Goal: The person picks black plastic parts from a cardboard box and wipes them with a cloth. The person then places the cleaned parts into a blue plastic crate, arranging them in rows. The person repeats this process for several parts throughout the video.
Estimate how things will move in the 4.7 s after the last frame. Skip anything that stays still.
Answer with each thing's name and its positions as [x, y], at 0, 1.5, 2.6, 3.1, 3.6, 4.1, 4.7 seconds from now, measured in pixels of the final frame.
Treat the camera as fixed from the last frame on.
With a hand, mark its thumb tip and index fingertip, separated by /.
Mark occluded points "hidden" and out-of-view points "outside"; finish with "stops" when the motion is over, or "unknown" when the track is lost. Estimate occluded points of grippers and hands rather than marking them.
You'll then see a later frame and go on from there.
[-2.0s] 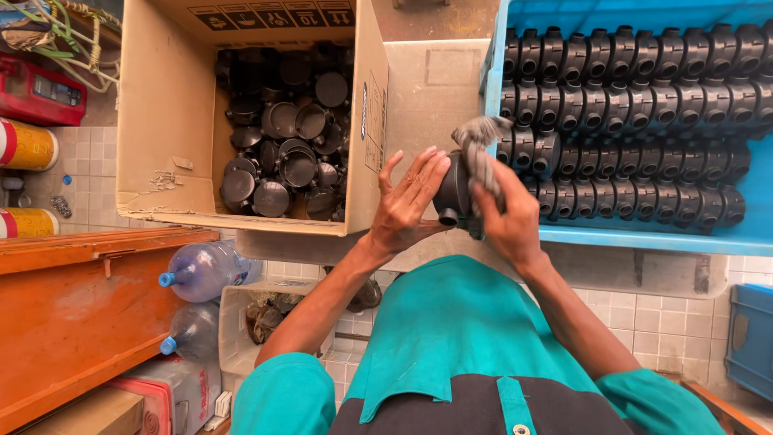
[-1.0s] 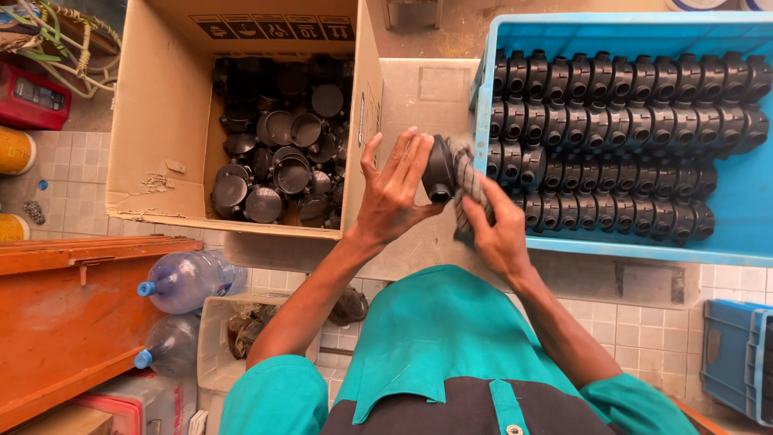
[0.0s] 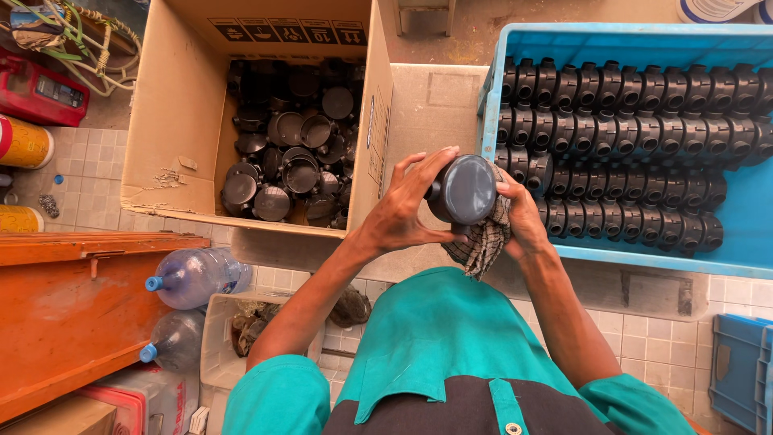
gray checkered cloth: [486, 236] [480, 164] [512, 135] [505, 159] [511, 179] [502, 148] [496, 189]
round black plastic junction box: [465, 190] [458, 188] [464, 168] [458, 149] [470, 184] [466, 146] [470, 152]
left hand: [471, 240]/[454, 154] [471, 216]/[464, 156] [462, 196]/[465, 136] [457, 176]/[459, 121] [439, 202]/[491, 159] [468, 173]/[465, 114] [483, 181]/[459, 123]
right hand: [494, 183]/[478, 159] [482, 178]/[486, 153] [486, 181]/[485, 157] [483, 194]/[483, 176] [474, 186]/[485, 142] [480, 190]/[497, 152] [478, 186]/[514, 144]

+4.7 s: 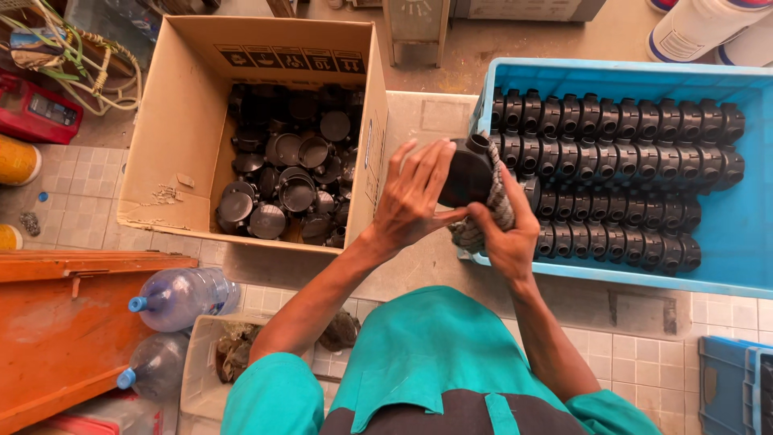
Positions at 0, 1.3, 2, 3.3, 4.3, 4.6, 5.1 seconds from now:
gray checkered cloth: [489, 208] [490, 208] [485, 232] [475, 233] [473, 229] [476, 210] [475, 223]
round black plastic junction box: [465, 173] [461, 183] [470, 191] [468, 175] [462, 184] [425, 167] [431, 170]
left hand: [477, 200]/[455, 146] [463, 212]/[460, 154] [449, 201]/[481, 168] [470, 200]/[474, 143] [449, 214]/[475, 160] [429, 196]/[428, 137] [445, 202]/[425, 143]
right hand: [473, 205]/[505, 166] [471, 194]/[492, 161] [500, 190]/[497, 161] [476, 199]/[490, 166] [490, 188]/[491, 165] [501, 177]/[492, 163] [516, 200]/[527, 187]

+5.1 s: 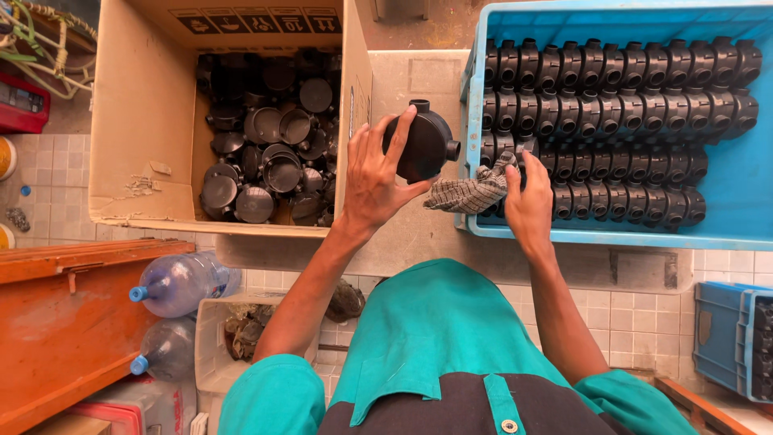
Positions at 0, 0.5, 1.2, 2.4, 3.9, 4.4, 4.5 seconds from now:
round black plastic junction box: [419, 143] [471, 169] [573, 158] [548, 160] [541, 156] stops
left hand: [437, 174]/[412, 111] [453, 192]/[437, 133] [551, 173]/[558, 153] [521, 184]/[532, 141] [350, 126]/[331, 101] [229, 103]/[200, 92] [235, 97]/[199, 81]
right hand: [514, 165]/[525, 150] [488, 200]/[508, 158] [572, 178]/[584, 153] [553, 181]/[560, 151] [392, 127]/[394, 89] [234, 110]/[236, 83] [231, 102]/[233, 79]

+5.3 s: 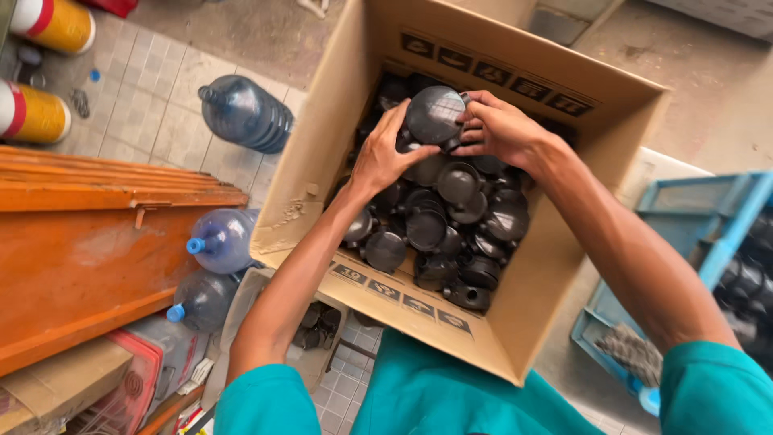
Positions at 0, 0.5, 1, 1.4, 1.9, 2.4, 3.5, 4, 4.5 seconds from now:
gray checkered cloth: [628, 350] [628, 350] [628, 350] [628, 337] [681, 378] [713, 401] [729, 389] [694, 366] [691, 373]
round black plastic junction box: [435, 116] [658, 327] [642, 368] [636, 374] [668, 396] outside [731, 402] [721, 385] [724, 381]
left hand: [437, 152]/[410, 100] [659, 397]/[675, 301] [654, 413]/[684, 355] [625, 394]/[664, 360] [659, 406]/[712, 389] outside [720, 411]/outside outside outside
right hand: [458, 118]/[454, 99] [675, 344]/[648, 304] [650, 385]/[623, 368] [663, 355]/[662, 347] [683, 421]/[702, 406] [728, 432]/[738, 416] [692, 413]/[759, 387] [729, 374]/[726, 346] [742, 371]/[716, 353]

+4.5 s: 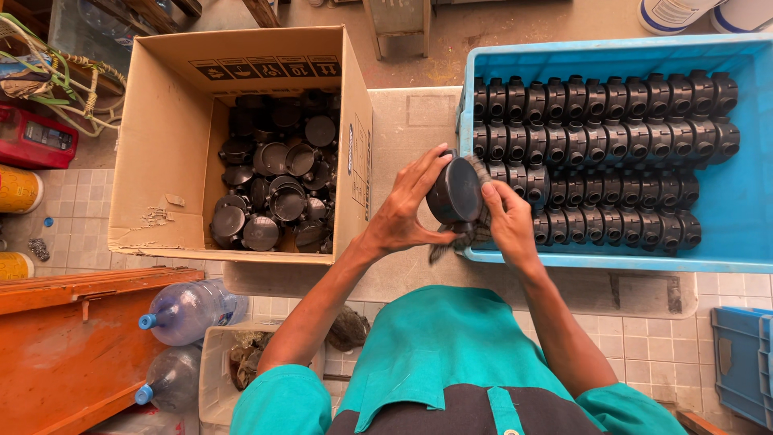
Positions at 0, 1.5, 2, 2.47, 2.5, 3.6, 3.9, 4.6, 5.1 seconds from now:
gray checkered cloth: [476, 211] [488, 183] [476, 161] [475, 187] [476, 187] [507, 186] [503, 203] [496, 197] [513, 195]
round black plastic junction box: [455, 191] [461, 186] [453, 185] [448, 175] [450, 176] [462, 185] [467, 193] [464, 187] [475, 189]
left hand: [465, 234]/[450, 156] [469, 213]/[449, 150] [469, 220]/[440, 152] [470, 215]/[429, 143] [471, 218]/[431, 145] [468, 217]/[448, 151] [456, 233]/[462, 163] [476, 215]/[478, 164] [464, 222]/[469, 158]
right hand: [485, 186]/[472, 184] [460, 203]/[488, 171] [476, 191]/[483, 162] [462, 213]/[473, 186] [460, 211]/[475, 184] [504, 184]/[509, 166] [475, 207]/[498, 179] [482, 200]/[498, 187] [477, 195]/[507, 166]

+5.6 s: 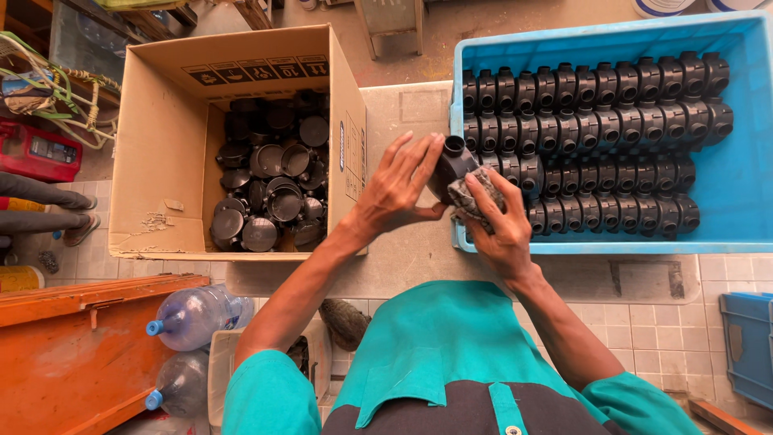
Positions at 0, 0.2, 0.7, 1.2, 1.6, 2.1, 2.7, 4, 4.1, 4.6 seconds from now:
gray checkered cloth: [475, 197] [487, 191] [491, 193] [477, 189] [467, 200] [443, 205] [448, 211] stops
round black plastic junction box: [454, 172] [455, 168] [454, 167] [454, 175] [429, 151] [410, 162] [447, 170] [552, 177] stops
left hand: [452, 200]/[448, 140] [458, 191]/[448, 140] [461, 195]/[436, 137] [447, 201]/[451, 140] [445, 188]/[406, 121] [429, 199]/[388, 137] [431, 227]/[410, 146] [540, 202]/[535, 156] stops
right hand: [458, 209]/[469, 179] [472, 188]/[493, 168] [460, 199]/[489, 168] [479, 192]/[483, 156] [469, 205]/[471, 183] [443, 222]/[438, 200] [451, 201]/[483, 164] [554, 202]/[564, 176] [556, 202]/[565, 174] [557, 207]/[580, 162]

